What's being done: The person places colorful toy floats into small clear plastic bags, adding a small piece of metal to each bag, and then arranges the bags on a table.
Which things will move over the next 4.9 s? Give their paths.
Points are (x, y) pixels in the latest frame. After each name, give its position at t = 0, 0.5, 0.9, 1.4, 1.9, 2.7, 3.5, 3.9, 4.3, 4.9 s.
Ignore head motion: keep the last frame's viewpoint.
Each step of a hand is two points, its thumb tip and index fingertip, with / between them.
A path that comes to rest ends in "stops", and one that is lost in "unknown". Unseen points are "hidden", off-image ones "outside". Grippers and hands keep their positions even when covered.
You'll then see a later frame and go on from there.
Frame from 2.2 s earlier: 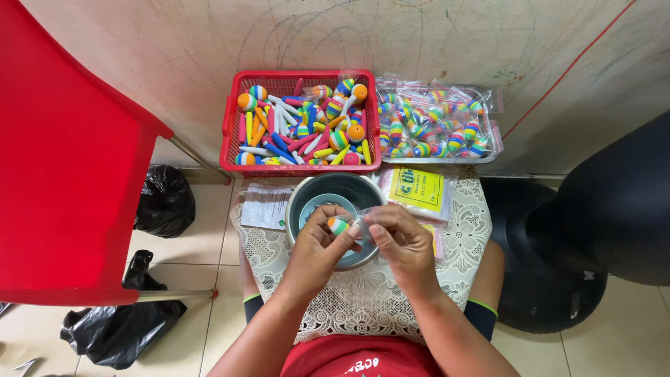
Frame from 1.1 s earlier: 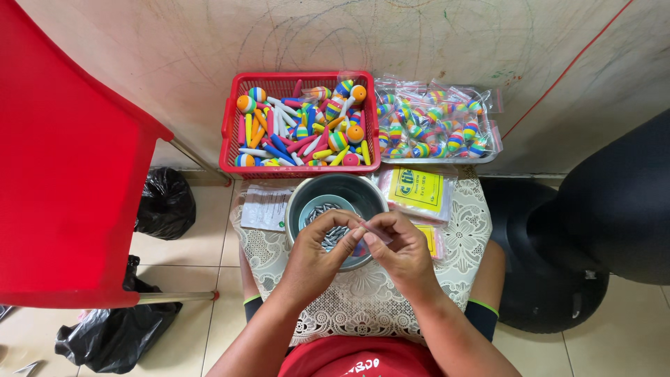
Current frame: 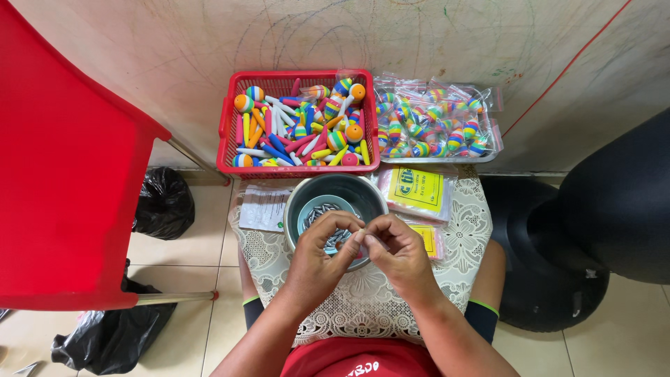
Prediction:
small clear zip bag: (360, 241) (360, 241) (361, 242) (360, 240) (366, 240) (364, 244) (365, 241) (363, 242) (362, 243) (374, 262)
left hand: (363, 232)/(360, 234) (356, 229)/(356, 234) (364, 234)/(359, 237) (358, 228)/(355, 233) (362, 230)/(357, 236) (360, 237)/(357, 239) (358, 235)/(355, 236) (355, 236)/(352, 237) (352, 236)/(349, 237) (368, 262)/(364, 258)
right hand: (362, 239)/(363, 238) (365, 241)/(366, 241) (362, 242)/(363, 242) (366, 240)/(368, 242) (357, 247)/(361, 243) (369, 248)/(376, 253) (376, 248)/(380, 253) (375, 248)/(378, 253) (374, 248)/(377, 254) (358, 265)/(359, 264)

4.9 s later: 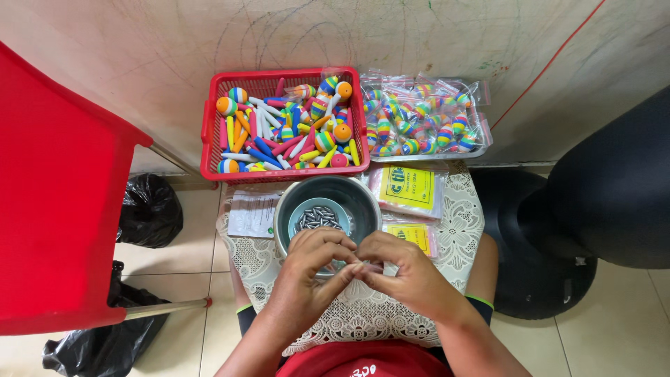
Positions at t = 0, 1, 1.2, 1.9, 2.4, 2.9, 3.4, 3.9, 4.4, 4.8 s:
rainbow striped float: hidden (434, 174) (427, 133) (372, 95) stops
small clear zip bag: (366, 268) (437, 173) (430, 130) (372, 87) stops
left hand: (360, 269)/(356, 265) (332, 247)/(329, 229) (325, 246)/(323, 229) (322, 247)/(320, 231) (318, 248)/(317, 230) (323, 248)/(322, 235) (322, 254)/(321, 238) (326, 256)/(324, 241) (324, 254)/(321, 240) (324, 249)/(322, 237)
right hand: (350, 273)/(351, 271) (445, 171)/(444, 174) (437, 129)/(441, 141) (377, 83)/(375, 85) (385, 79)/(382, 73) (403, 141)/(401, 142) (414, 212)/(416, 207) (428, 229)/(430, 223) (409, 243)/(421, 219) (397, 237)/(406, 217)

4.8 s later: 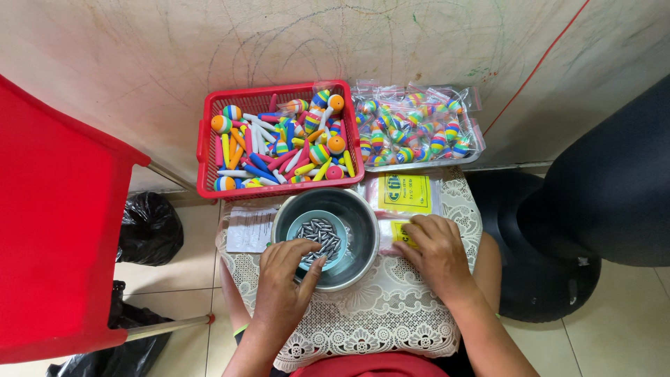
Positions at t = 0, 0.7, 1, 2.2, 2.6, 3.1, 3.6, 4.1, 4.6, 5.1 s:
left hand: (323, 261)/(320, 249) (309, 247)/(305, 235) (321, 245)/(318, 243) (354, 281)/(328, 267) (354, 277)/(328, 260) stops
right hand: (396, 245)/(404, 225) (411, 245)/(418, 227) (422, 244)/(427, 238) (361, 244)/(368, 219) (356, 116)/(352, 114) (323, 123)/(325, 107) (333, 132)/(342, 128) (326, 132)/(341, 127) (338, 134)/(341, 120) (343, 135)/(349, 123)

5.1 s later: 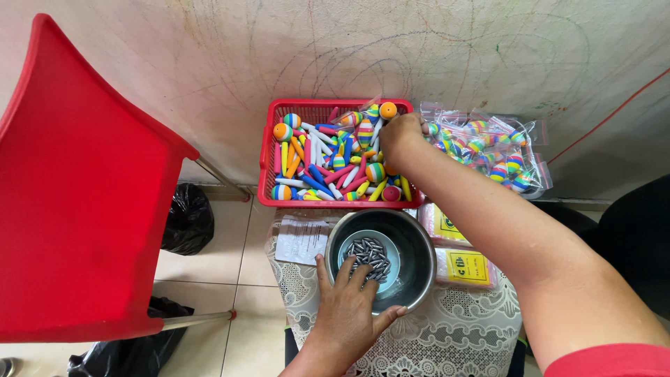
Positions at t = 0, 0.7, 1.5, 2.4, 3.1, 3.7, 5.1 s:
rainbow striped float with yellow tip: hidden hidden (392, 127) (386, 258) (378, 249) stops
left hand: (404, 308)/(376, 283) (405, 308)/(376, 284) (405, 306)/(377, 283) (361, 274)/(349, 263) (392, 294)/(376, 280) (385, 290)/(374, 281) (388, 290)/(373, 287)
right hand: (398, 155)/(405, 144) (390, 167)/(382, 131) (402, 128)/(397, 122) (394, 262)/(384, 244) (386, 313)/(391, 299) (379, 311)/(397, 298) (384, 301)/(406, 297)

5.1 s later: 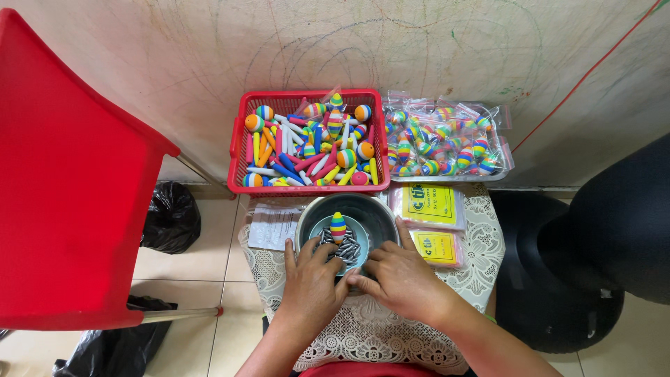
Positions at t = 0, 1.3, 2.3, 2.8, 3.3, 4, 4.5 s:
small clear zip bag: hidden (369, 248) (355, 272) (368, 273) (366, 266) (367, 272) (369, 262)
left hand: (354, 271)/(341, 270) (357, 256)/(357, 255) (361, 267)/(360, 268) (370, 280)/(370, 282) (346, 261)/(348, 261) (384, 285)/(370, 234) (375, 274)/(371, 247)
right hand: (347, 280)/(373, 278) (399, 237)/(382, 236) (365, 274)/(361, 266) (377, 268)/(375, 262) (386, 265)/(380, 264) (375, 259)/(391, 283) (403, 248)/(387, 242)

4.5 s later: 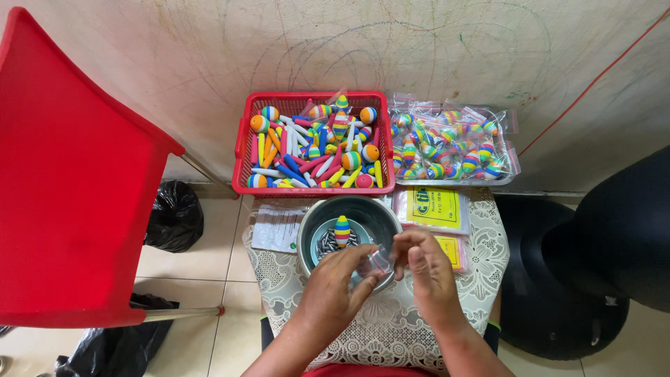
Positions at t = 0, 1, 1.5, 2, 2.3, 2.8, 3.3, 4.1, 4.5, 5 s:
rainbow striped float with yellow tip: (342, 230) (342, 230) (342, 230) (342, 230) (342, 230) (342, 230) (357, 233) (388, 240) (382, 251) (390, 255)
small clear zip bag: (375, 265) (377, 269) (369, 259) (358, 273) (355, 278) (315, 260) (323, 251) (351, 248) (360, 260) (373, 265)
left hand: (381, 277)/(377, 250) (364, 268)/(361, 271) (355, 262)/(351, 265) (364, 284)/(360, 261) (366, 286)/(360, 263) (330, 272)/(315, 245) (336, 265)/(321, 235) (366, 259)/(353, 224) (382, 265)/(373, 235) (394, 263)/(387, 237)
right hand: (409, 252)/(393, 246) (392, 276)/(388, 270) (392, 268)/(384, 254) (364, 286)/(356, 274) (363, 285)/(353, 276) (357, 248)/(350, 230) (347, 237)/(342, 232) (388, 256)/(399, 233) (393, 263)/(398, 241) (394, 262)/(401, 249)

